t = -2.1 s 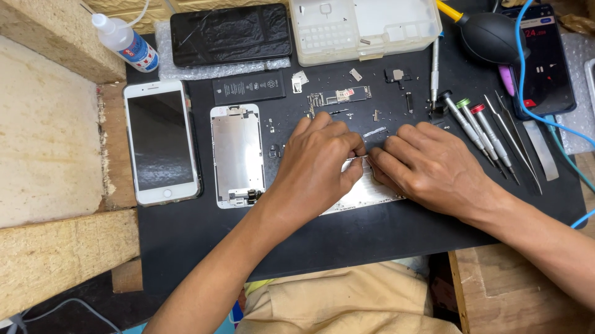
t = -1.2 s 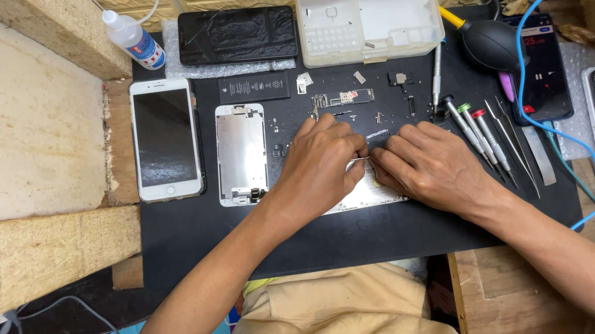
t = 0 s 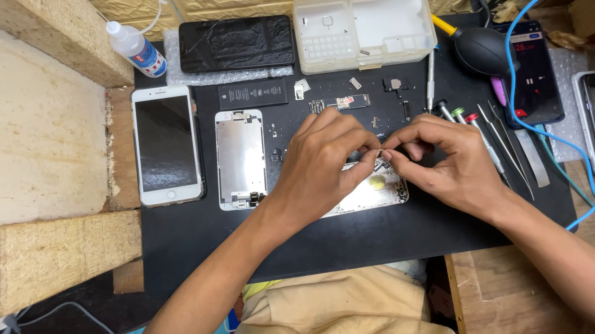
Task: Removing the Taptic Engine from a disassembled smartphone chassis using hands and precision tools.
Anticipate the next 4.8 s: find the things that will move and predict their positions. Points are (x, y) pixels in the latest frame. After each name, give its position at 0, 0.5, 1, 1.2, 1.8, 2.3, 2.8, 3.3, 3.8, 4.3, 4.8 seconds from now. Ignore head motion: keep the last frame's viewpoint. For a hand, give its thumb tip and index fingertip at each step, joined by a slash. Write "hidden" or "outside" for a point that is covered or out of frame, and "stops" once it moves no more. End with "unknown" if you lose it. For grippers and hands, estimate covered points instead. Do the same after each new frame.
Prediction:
small black flex cable with metal bracket: (380, 161) (384, 160) (383, 159) (384, 161) (377, 166) (371, 167) stops
left hand: (376, 150)/(371, 151) (383, 149)/(382, 143) (382, 147)/(380, 146) (381, 151)/(381, 148) (369, 159)/(367, 165) (355, 161)/(360, 160) stops
right hand: (385, 153)/(385, 149) (389, 149)/(393, 145) (388, 149)/(393, 143) (391, 150)/(395, 145) (381, 161)/(385, 160) (373, 167)/(379, 164) (373, 166)/(379, 164) (371, 164)/(377, 164) (376, 163)/(377, 157) stops

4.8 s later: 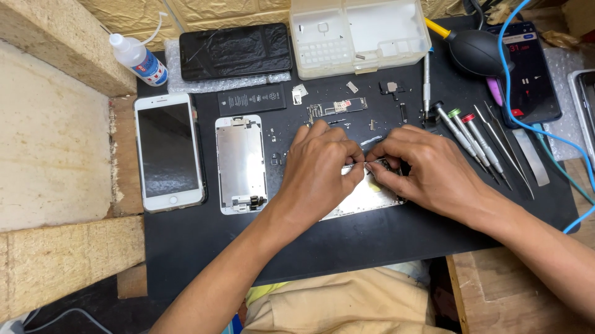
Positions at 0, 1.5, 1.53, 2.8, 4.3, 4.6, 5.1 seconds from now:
right hand: (371, 168)/(373, 159) (376, 164)/(376, 158) (376, 165)/(376, 159) (366, 171)/(382, 169) (380, 166)/(389, 164) stops

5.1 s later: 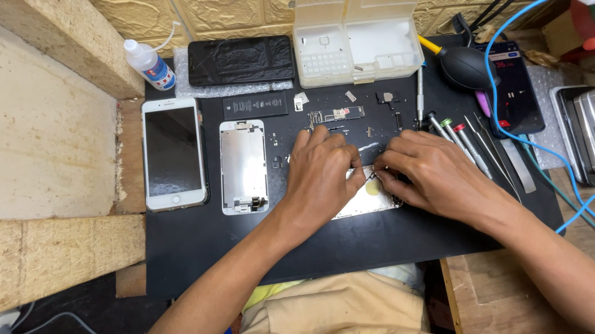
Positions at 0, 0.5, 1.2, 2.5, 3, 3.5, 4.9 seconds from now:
left hand: (357, 164)/(352, 169) (356, 168)/(353, 170) (357, 166)/(353, 168) (354, 168)/(352, 171) (356, 168)/(353, 169) (359, 170)/(362, 159) (359, 172)/(364, 170)

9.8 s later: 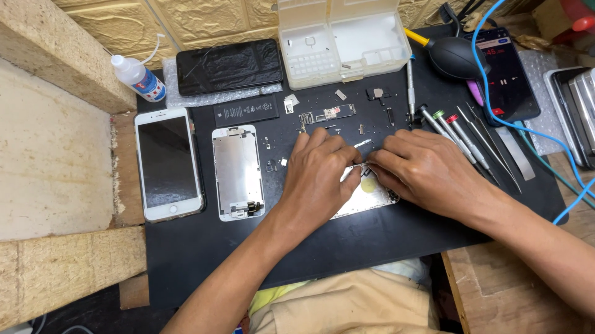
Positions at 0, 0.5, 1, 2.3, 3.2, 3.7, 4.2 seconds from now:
left hand: (355, 168)/(357, 163) (346, 161)/(352, 154) (344, 158)/(351, 153) (346, 159)/(354, 158) (358, 167)/(361, 167) stops

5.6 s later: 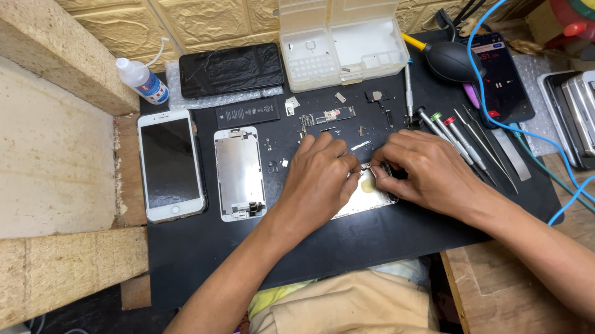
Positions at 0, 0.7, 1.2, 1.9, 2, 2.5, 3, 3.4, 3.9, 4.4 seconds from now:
small black flex cable with metal bracket: (366, 167) (381, 167) (371, 172) (366, 171) (366, 171) (368, 174) (371, 173) (369, 173) hidden hidden
left hand: (353, 173)/(353, 173) (367, 180)/(356, 176) (355, 168)/(354, 165) (353, 164)/(355, 163) (354, 164)/(355, 163) (358, 166)/(356, 165) (357, 163)/(354, 166) (358, 164)/(354, 165) (352, 153)/(350, 155) (352, 156)/(352, 158)
right hand: (369, 170)/(378, 166) (387, 161)/(391, 159) (370, 168)/(377, 163) (367, 168)/(381, 167) (366, 168)/(381, 169) (369, 170)/(385, 172) (372, 167)/(381, 165) (370, 168)/(382, 166) stops

